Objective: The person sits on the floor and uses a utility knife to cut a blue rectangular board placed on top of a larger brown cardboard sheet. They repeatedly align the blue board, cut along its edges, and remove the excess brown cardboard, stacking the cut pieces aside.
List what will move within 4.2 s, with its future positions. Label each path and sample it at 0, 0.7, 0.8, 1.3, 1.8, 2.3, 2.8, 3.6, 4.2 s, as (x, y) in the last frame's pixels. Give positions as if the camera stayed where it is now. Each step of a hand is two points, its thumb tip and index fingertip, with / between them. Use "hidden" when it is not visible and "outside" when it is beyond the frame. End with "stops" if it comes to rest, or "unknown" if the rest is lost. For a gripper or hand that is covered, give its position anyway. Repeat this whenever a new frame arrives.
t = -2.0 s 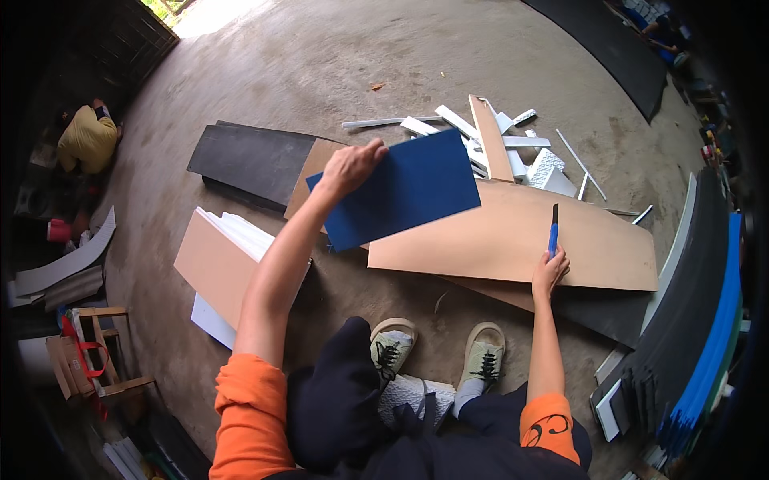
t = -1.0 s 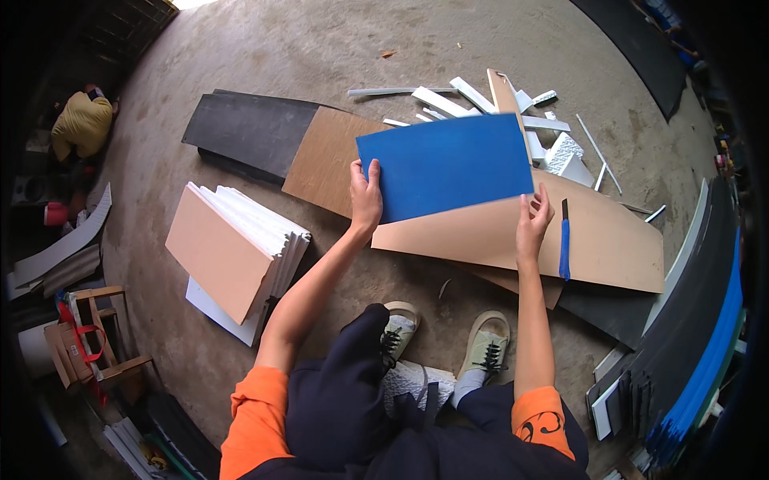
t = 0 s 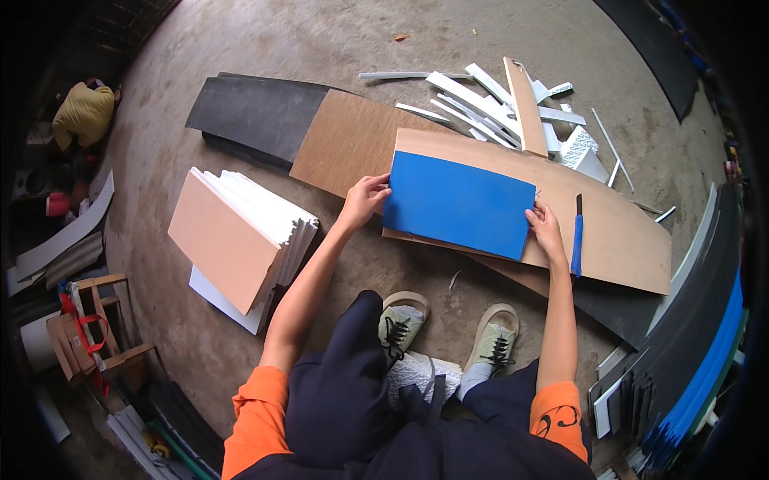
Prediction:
left hand: (389, 190)/(390, 175) (387, 214)/(387, 193) (387, 216)/(387, 194) (387, 212)/(388, 192) (383, 211)/(383, 193) (381, 210)/(382, 194) (383, 243)/(394, 206) (435, 250)/(420, 199) (505, 263)/(511, 209)
right hand: (525, 211)/(528, 203) (513, 233)/(529, 218) (513, 233)/(529, 219) (514, 231)/(528, 217) (516, 226)/(525, 212) (513, 230)/(523, 215) (513, 228)/(521, 223) (510, 225)/(519, 223) (508, 229)/(515, 230)

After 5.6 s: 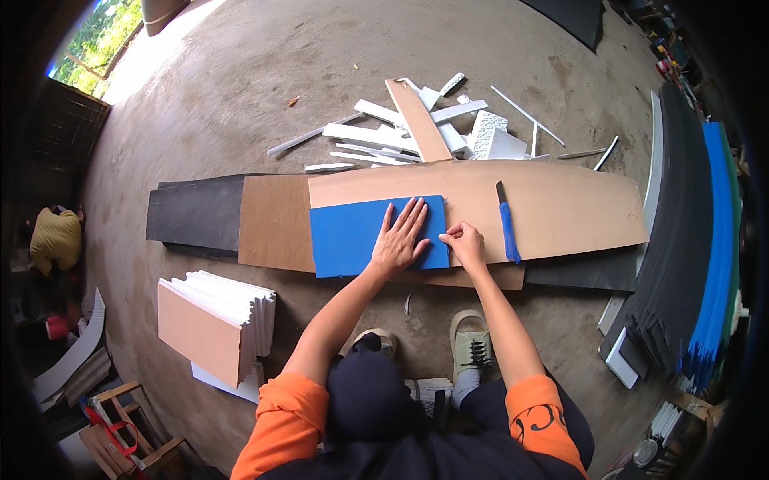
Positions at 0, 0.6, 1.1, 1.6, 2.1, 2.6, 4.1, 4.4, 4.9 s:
blue utility knife: (507, 224) (496, 227) (458, 226) (451, 221) (453, 269) (472, 317) (454, 296) (469, 271) (473, 232)
left hand: (429, 239)/(426, 206) (426, 267)/(422, 208) stops
right hand: (442, 236)/(450, 235) (498, 220)/(494, 220) (453, 226)/(461, 222) (443, 215)/(449, 216) (448, 269)/(453, 269) (469, 313)/(475, 316) (447, 296)/(453, 294) (463, 255)/(469, 256) (469, 219)/(475, 220)

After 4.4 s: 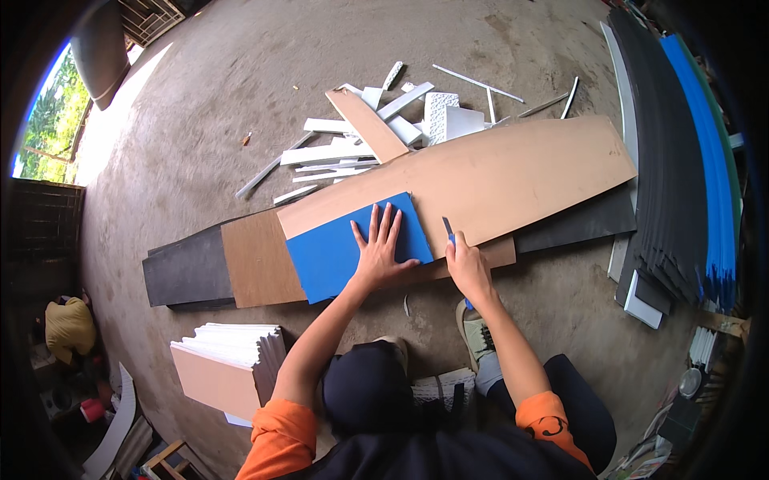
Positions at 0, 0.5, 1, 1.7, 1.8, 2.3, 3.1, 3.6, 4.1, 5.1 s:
blue rectangular board: (359, 247) (363, 246) (356, 222) hidden hidden hidden (351, 210) stops
blue utility knife: (458, 260) (453, 220) (453, 221) (451, 216) (451, 216) (451, 215) (416, 186) (448, 251) (453, 232) (463, 292)
left hand: (416, 265)/(398, 211) (411, 275)/(411, 228) (401, 251)/(402, 204) unknown
right hand: (449, 245)/(456, 244) (447, 206)/(454, 205) (446, 207)/(454, 204) (445, 206)/(453, 203) (445, 207)/(453, 200) (444, 206)/(453, 200) (408, 180)/(416, 178) (429, 226)/(435, 226) (436, 212)/(444, 217) (448, 275)/(455, 276)

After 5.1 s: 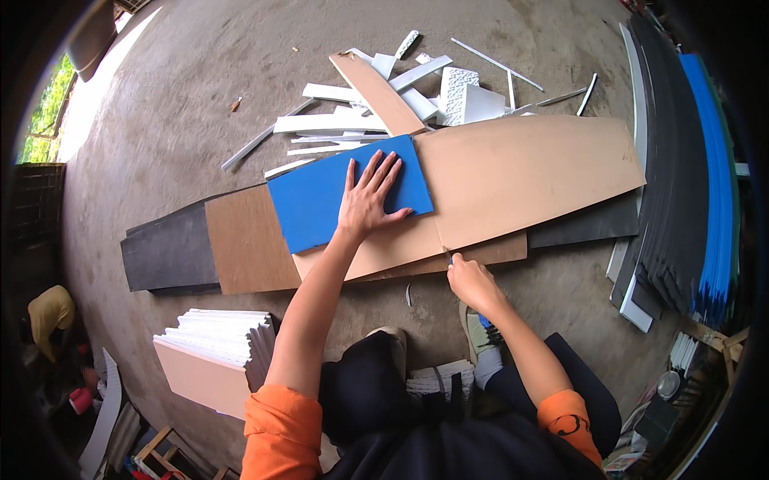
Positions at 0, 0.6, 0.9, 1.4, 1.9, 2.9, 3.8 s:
blue rectangular board: (350, 193) (346, 193) (345, 194) (342, 196) (341, 195) (214, 233) (214, 233)
blue utility knife: (467, 286) (427, 174) (431, 178) (442, 228) (476, 258) (498, 223) (525, 183)
long tan cardboard sheet: (459, 188) (459, 188) (459, 188) (459, 188) (459, 188) (455, 190) (477, 128)
right hand: (453, 267)/(460, 267) (412, 150)/(420, 152) (418, 152)/(424, 154) (426, 202)/(433, 204) (466, 236)/(473, 237) (495, 202)/(501, 199) (526, 149)/(520, 143)

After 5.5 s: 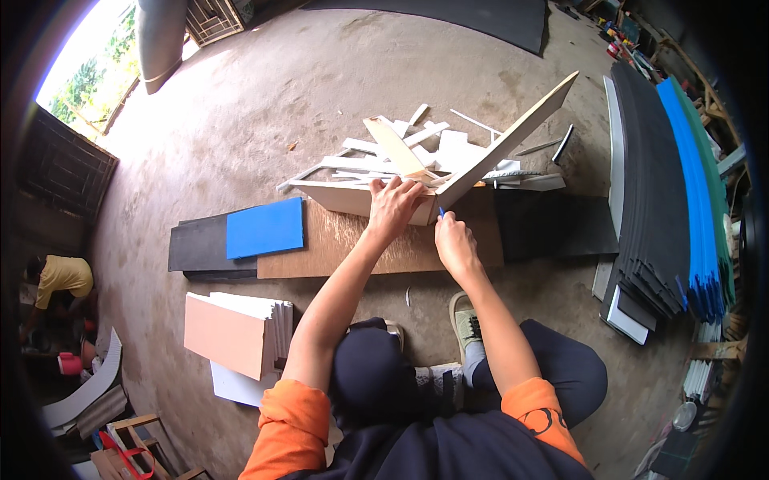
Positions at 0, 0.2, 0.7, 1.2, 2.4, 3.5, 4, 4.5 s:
blue utility knife: (446, 224) (448, 222) (444, 215) (442, 217) (448, 245) (432, 222) (432, 227) (438, 245)
long tan cardboard sheet: (471, 175) (478, 180) (477, 177) (477, 174) (471, 167) (474, 152) (474, 143) (482, 142)
left hand: (422, 200)/(422, 191) (427, 204)/(425, 195) (428, 200)/(425, 190) (437, 195)/(434, 192) (437, 192)/(431, 185) (430, 195)/(423, 164) (430, 195)/(418, 160) (430, 197)/(422, 167)
right hand: (440, 217)/(446, 224) (442, 212)/(445, 219) (442, 214)/(440, 219) (443, 221)/(442, 226) (442, 246)/(447, 252) (427, 230)/(433, 234) (426, 231)/(430, 233) (431, 245)/(435, 249)

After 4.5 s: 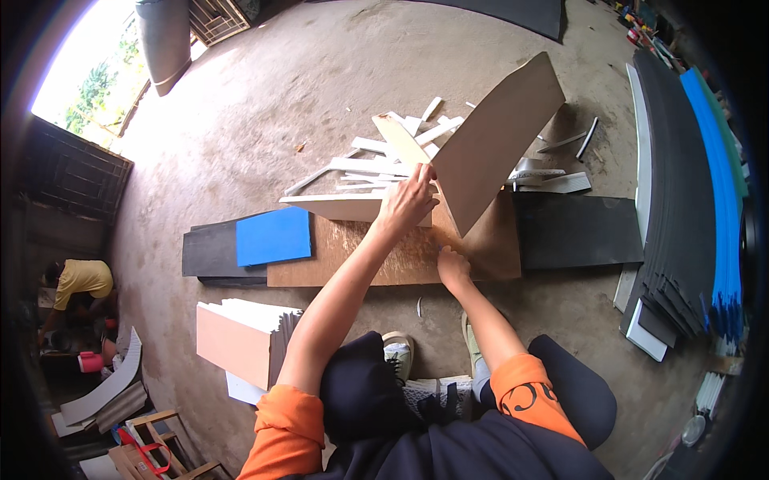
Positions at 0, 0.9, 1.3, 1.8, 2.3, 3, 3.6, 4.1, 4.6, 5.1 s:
blue rectangular board: (274, 236) (274, 236) (274, 236) (274, 236) (274, 236) (274, 236) (290, 233) (377, 244) (370, 239) (369, 238)
blue utility knife: (448, 253) (515, 184) (538, 186) (455, 210) (479, 207) (453, 241) stops
long tan cardboard sheet: (495, 142) (565, 193) (565, 193) (476, 156) (486, 153) (476, 153) stops
square tan cardboard piece: (358, 208) (414, 200) (417, 119) (357, 237) (376, 247) (397, 238) stops
left hand: (437, 205)/(428, 172) (364, 160)/(343, 142) (296, 185)/(283, 189) (312, 257)/(302, 249) (322, 245)/(317, 236) (306, 262)/(296, 265) (295, 264)/(294, 257) (372, 283)/(346, 269) (359, 266)/(342, 244) (356, 264)/(343, 240)
right hand: (442, 251)/(448, 254) (476, 169)/(492, 142) (507, 151)/(529, 153) (445, 230)/(459, 214) (481, 219)/(485, 208) (336, 218)/(332, 200) (341, 230)/(337, 213) (420, 250)/(416, 231) (404, 245)/(406, 218) (407, 251)/(409, 220)

